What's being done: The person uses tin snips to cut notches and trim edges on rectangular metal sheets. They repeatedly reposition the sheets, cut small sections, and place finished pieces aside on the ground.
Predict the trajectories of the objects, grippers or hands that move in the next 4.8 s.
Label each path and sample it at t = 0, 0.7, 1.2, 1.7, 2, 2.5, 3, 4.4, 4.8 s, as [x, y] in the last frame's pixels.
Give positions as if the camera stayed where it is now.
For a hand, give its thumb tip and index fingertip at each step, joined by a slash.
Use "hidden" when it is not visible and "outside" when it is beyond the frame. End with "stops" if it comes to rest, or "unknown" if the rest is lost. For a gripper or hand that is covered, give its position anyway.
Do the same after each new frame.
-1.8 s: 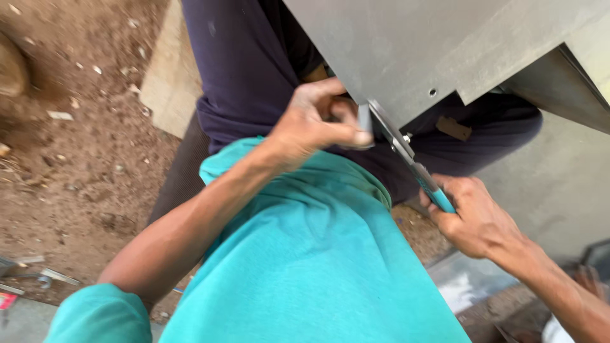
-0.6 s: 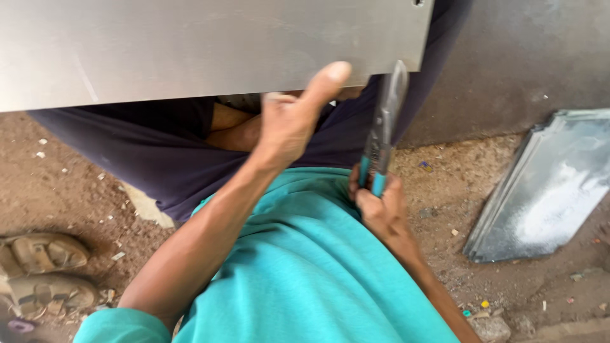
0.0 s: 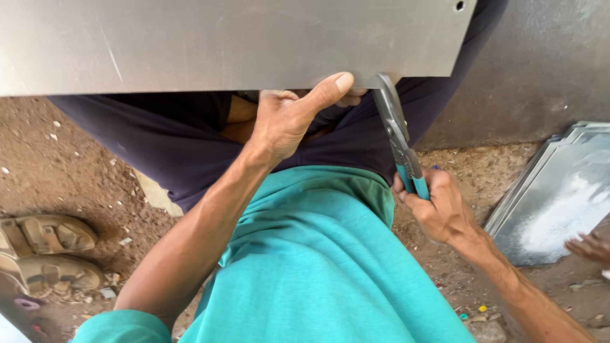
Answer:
large metal sheet: [238, 43] [270, 33] [271, 33] [244, 31] [254, 31] [239, 14] [234, 31] [213, 21] [208, 15]
teal-handled tin snips: [400, 141] [431, 129] [444, 128] [404, 121] [433, 125] [406, 129] [404, 135] [376, 100] [408, 91]
left hand: [346, 79]/[351, 73] [394, 85]/[379, 101] [398, 77]/[396, 71] [407, 73]/[405, 65] [433, 52]/[423, 53] [441, 76]/[428, 72] [178, 76]/[205, 81] [359, 37]/[365, 22] [360, 12]/[362, 6]
right hand: [410, 195]/[401, 191] [409, 181]/[409, 174] [465, 186]/[459, 182] [367, 196]/[362, 176] [422, 168]/[433, 165] [398, 186]/[392, 179] [396, 185]/[393, 180] [338, 185]/[335, 161] [404, 147]/[407, 136]

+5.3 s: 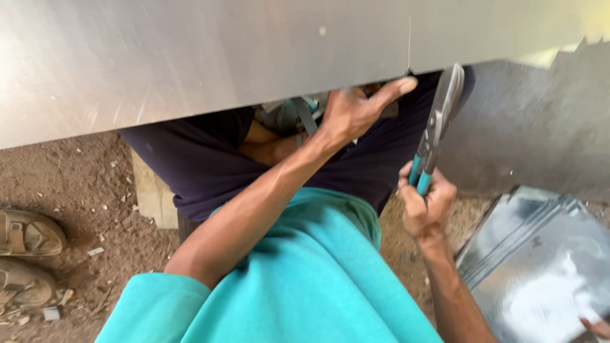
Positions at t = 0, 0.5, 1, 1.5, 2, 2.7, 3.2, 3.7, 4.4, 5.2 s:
large metal sheet: [267, 50] [277, 35] [224, 67] [188, 97] [229, 70] [221, 67] [166, 60] [265, 48] [292, 25] [279, 1]
teal-handled tin snips: [434, 133] [411, 137] [339, 160] [278, 159] [308, 136] [353, 114] [354, 186] stops
small brown sandpaper piece: [389, 111] [389, 111] [389, 111] [389, 111] [389, 111] [389, 111] [389, 111] [433, 126] [430, 104] [426, 73]
left hand: [408, 84]/[398, 76] [236, 145]/[235, 85] [252, 104]/[266, 100] [182, 146]/[201, 139] [235, 116]/[237, 106] [288, 86]/[302, 86] [118, 141]/[69, 133] [299, 130]/[282, 148] [350, 114]/[340, 102] [350, 116]/[344, 132]
right hand: [411, 183]/[405, 177] [399, 184]/[398, 179] [362, 204]/[352, 200] [324, 196]/[308, 182] [335, 186]/[327, 172] [372, 161]/[377, 159] [371, 182]/[380, 166] [436, 116]/[428, 107] [404, 134]/[390, 128] [430, 90]/[428, 84]

